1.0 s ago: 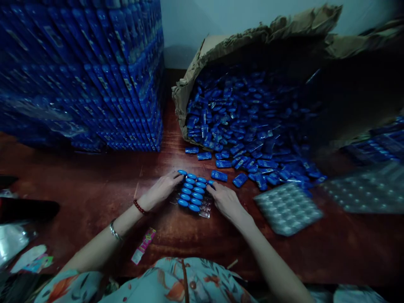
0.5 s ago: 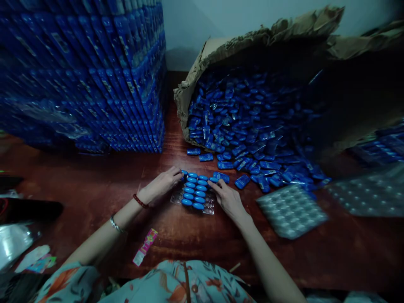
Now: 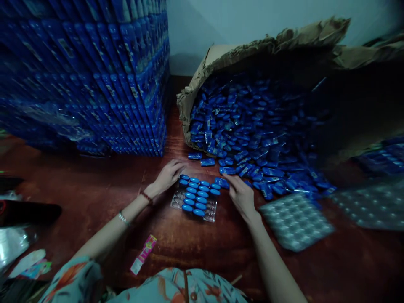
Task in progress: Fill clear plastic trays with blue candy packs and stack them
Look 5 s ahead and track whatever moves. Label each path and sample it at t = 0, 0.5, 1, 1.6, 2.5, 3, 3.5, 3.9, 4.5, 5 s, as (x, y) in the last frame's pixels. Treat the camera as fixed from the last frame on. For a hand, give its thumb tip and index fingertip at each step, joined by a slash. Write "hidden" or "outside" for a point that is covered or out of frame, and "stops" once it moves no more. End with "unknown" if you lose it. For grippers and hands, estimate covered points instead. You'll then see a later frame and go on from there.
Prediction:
blue candy pack: (195, 157) (187, 170) (176, 187) (179, 190) stops
blue candy pack: (208, 162) (222, 168) (213, 200) (211, 196) stops
blue candy pack: (222, 182) (222, 182) (222, 182) (222, 182) (224, 188) (228, 209) (210, 203) stops
blue candy pack: (227, 170) (227, 170) (227, 170) (227, 170) (233, 171) (201, 160) (167, 200) (176, 199) stops
blue candy pack: (244, 188) (244, 188) (244, 188) (244, 188) (244, 188) (244, 188) (244, 188) (244, 188) (241, 190) (233, 202)
blue candy pack: hidden hidden hidden hidden hidden (207, 163) (207, 163) (207, 163) (207, 163) (189, 165)
left hand: (183, 169)/(190, 166) (180, 160)/(184, 157) (179, 189)/(179, 185) (178, 194)/(184, 195) (226, 171)/(229, 170) (200, 161)/(203, 158) (164, 202)/(164, 196) (173, 203)/(180, 201) (173, 203)/(182, 201) (205, 166)/(212, 167)
right hand: (226, 180)/(219, 173) (226, 174)/(224, 167) (222, 205)/(213, 198) (223, 200)/(213, 195) (225, 192)/(223, 179) (229, 212)/(229, 201) (219, 209)/(207, 200) (216, 210)/(206, 198) (247, 194)/(240, 183) (232, 205)/(229, 198)

